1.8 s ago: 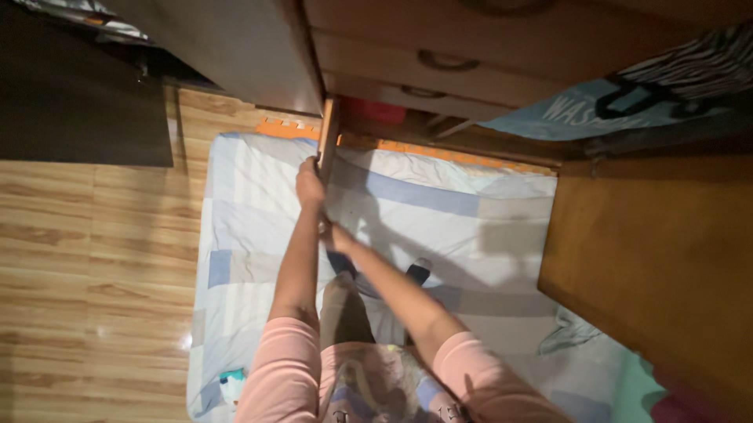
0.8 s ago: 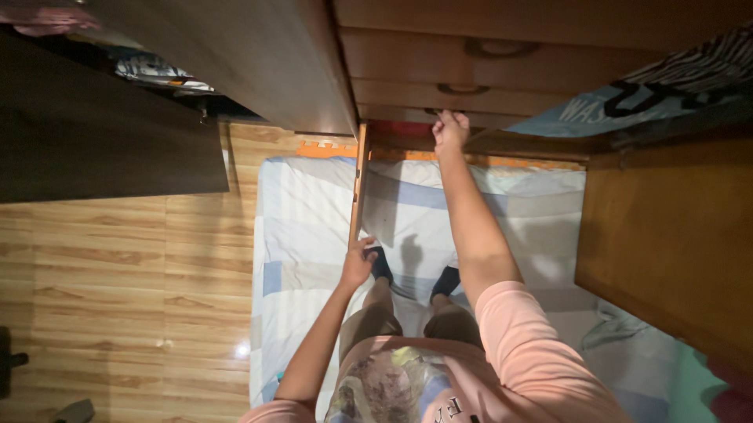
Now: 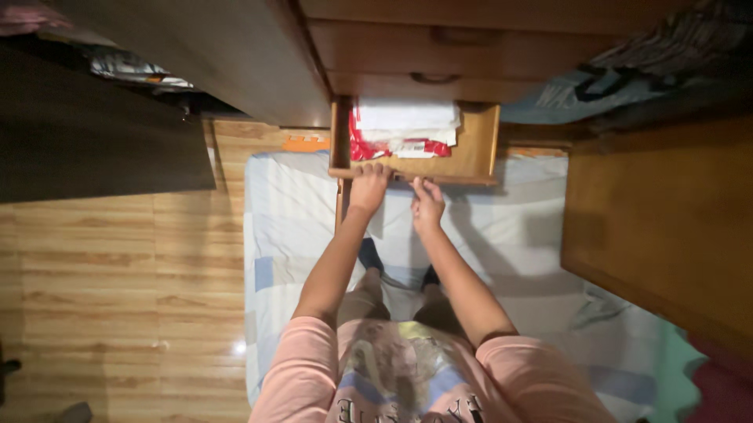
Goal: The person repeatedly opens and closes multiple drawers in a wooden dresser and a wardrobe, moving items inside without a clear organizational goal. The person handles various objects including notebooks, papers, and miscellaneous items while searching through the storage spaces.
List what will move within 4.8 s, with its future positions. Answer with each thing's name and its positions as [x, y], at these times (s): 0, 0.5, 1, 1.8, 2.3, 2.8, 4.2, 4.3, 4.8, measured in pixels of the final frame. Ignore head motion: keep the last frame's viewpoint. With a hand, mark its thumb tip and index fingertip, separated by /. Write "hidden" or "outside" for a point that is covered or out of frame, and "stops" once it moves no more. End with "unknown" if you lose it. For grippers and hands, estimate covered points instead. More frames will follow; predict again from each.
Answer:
wooden drawer with white plastic bags: [414, 141] [405, 170] [399, 173] [378, 217] stops
wooden drawer with paper pads: [433, 86] [433, 86] [433, 86] [368, 88] [373, 101] [374, 163] [295, 245] stops
wooden drawer with loose leaf notebook: [459, 47] [459, 47] [459, 47] [459, 47] [459, 47] [459, 47] [375, 49] [373, 42] [385, 35]
left hand: [381, 177]/[384, 170] [372, 228]/[377, 219] [367, 238]/[373, 225] [333, 142]/[337, 114] [340, 137]/[346, 100] [354, 189]/[355, 179] [345, 220]/[340, 212] [335, 214]/[331, 203] [303, 149]/[300, 126]
right hand: [418, 180]/[421, 182] [408, 225]/[413, 227] [399, 229]/[397, 231] [382, 69]/[385, 71] [403, 89]/[404, 95] [404, 171]/[405, 176] [377, 28]/[377, 33] [371, 23]/[374, 26] [385, 32]/[389, 38]

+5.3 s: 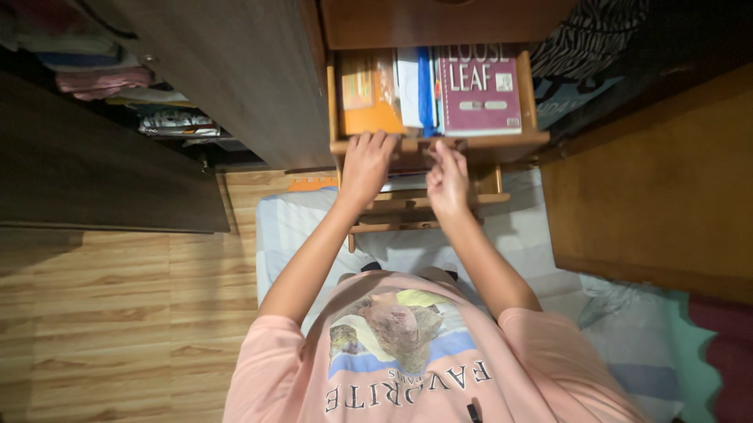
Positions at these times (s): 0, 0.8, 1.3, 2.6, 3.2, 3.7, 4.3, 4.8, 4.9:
wooden drawer with loose leaf notebook: [433, 103] [441, 128] [441, 220] stops
wooden drawer with cables and gadgets: [447, 21] [447, 21] [447, 21] [499, 103] [514, 185] [516, 173] [418, 144] stops
left hand: [395, 156]/[396, 137] [405, 199]/[407, 182] [405, 205]/[404, 186] [428, 158]/[426, 131] [432, 252]/[424, 232] [425, 232]/[413, 219] [509, 229]/[511, 214] [515, 229]/[534, 210] [511, 227]/[530, 205]
right hand: [442, 145]/[447, 149] [436, 186]/[436, 189] [470, 19]/[465, 21] [494, 176]/[507, 143] [500, 283]/[499, 247] [563, 312]/[543, 290] outside [684, 293]/[682, 287] [638, 282]/[635, 277]

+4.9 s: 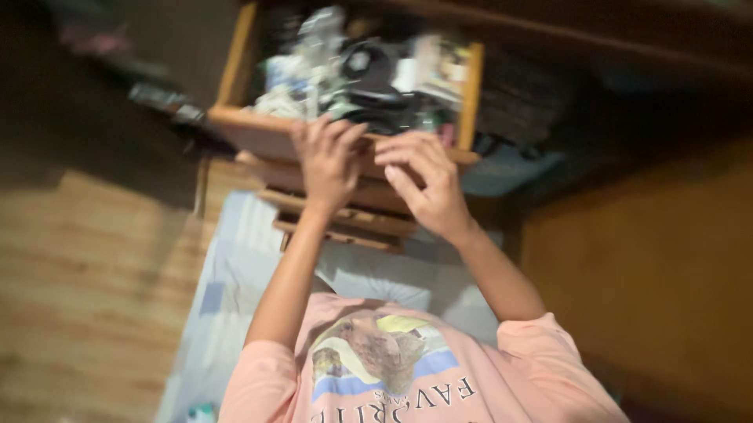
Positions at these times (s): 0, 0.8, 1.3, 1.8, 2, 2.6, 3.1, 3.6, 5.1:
dark grey wardrobe door: [94, 129] [94, 129] [22, 66] outside outside outside outside outside outside
left hand: [352, 155]/[359, 128] [45, 98]/[5, 60] outside outside outside outside outside [151, 108]/[152, 86] outside
right hand: [390, 170]/[386, 163] [183, 34]/[186, 4] [185, 27]/[198, 7] [173, 30]/[193, 4] [171, 28]/[189, 1] [207, 44]/[220, 17] [254, 72]/[266, 47] [140, 102]/[141, 85] [34, 49]/[25, 4]

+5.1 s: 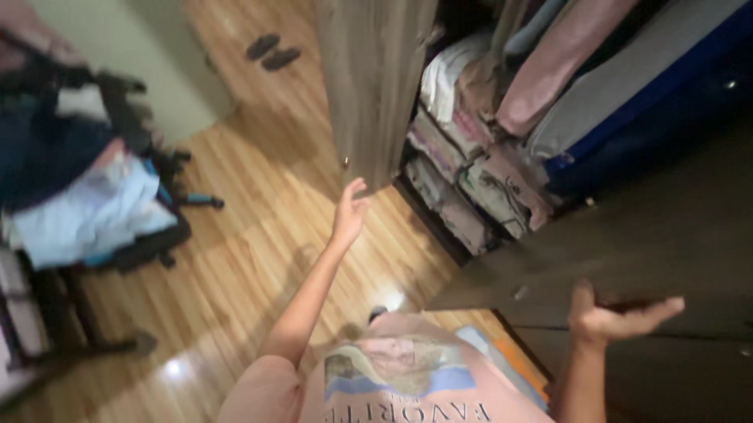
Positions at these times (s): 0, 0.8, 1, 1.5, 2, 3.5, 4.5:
dark grey wardrobe door: [629, 247] [597, 242] [593, 242] [628, 268] [665, 277] [579, 151] [520, 145]
grey wood-grain wardrobe door: [371, 82] outside outside [402, 20] [438, 2] [446, 8] [453, 13]
left hand: [363, 202]/[358, 179] [270, 37]/[281, 32] [268, 62]/[281, 57] [373, 123]/[374, 108] [459, 115]/[459, 75] [458, 125]/[480, 70] [449, 130]/[456, 72]
right hand: [588, 282]/[679, 303] [555, 293]/[597, 300] [560, 300]/[604, 310] [579, 314]/[625, 334] [583, 310]/[619, 326] [465, 158]/[497, 149] [456, 194]/[490, 179]

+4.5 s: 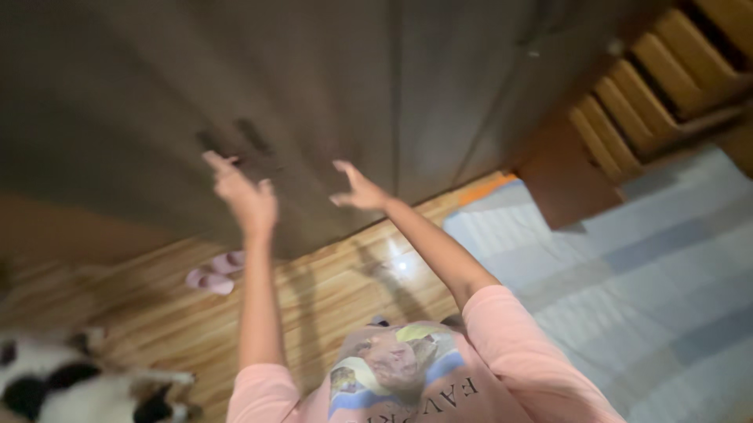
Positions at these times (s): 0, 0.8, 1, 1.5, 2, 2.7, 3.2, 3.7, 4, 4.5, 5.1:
left hand: [265, 184]/[205, 158] [407, 259]/[403, 246] [509, 258]/[510, 241] outside outside outside outside outside outside outside outside
right hand: [335, 201]/[336, 163] [551, 387]/[550, 385] [578, 384]/[576, 386] [735, 329]/[730, 319] outside outside outside outside outside outside outside

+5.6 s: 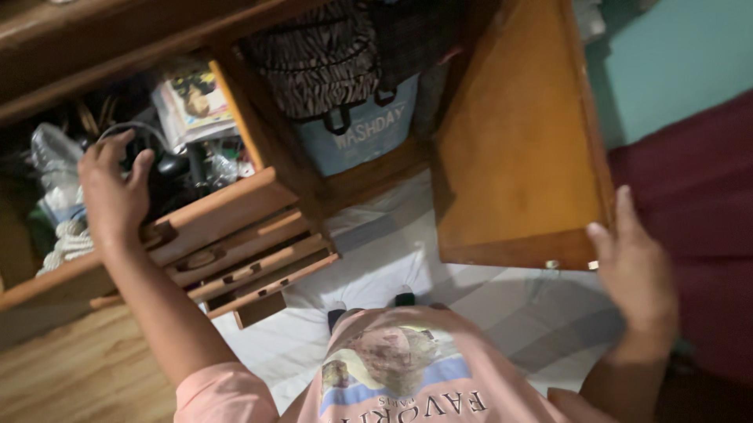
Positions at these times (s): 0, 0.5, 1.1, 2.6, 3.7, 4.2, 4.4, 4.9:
wooden drawer with cables and gadgets: [141, 176] [141, 176] [141, 176] [141, 176] [126, 227] [127, 222] [138, 205] [174, 158]
large brown wooden cabinet door: [524, 153] [444, 149] [363, 125] [352, 86] [164, 198] stops
left hand: [148, 159]/[130, 139] [141, 169]/[120, 151] [132, 181]/[116, 168] [127, 182]/[120, 170] [108, 289]/[66, 269] [97, 271]/[55, 245] [127, 240]/[84, 217] [167, 220]/[184, 187]
right hand: [589, 224]/[623, 185] [492, 233]/[477, 196] [301, 141]/[290, 113] [246, 85]/[257, 91] [247, 194]/[247, 173] [241, 173]/[244, 156] [244, 157]/[250, 151] [245, 167]/[243, 164]

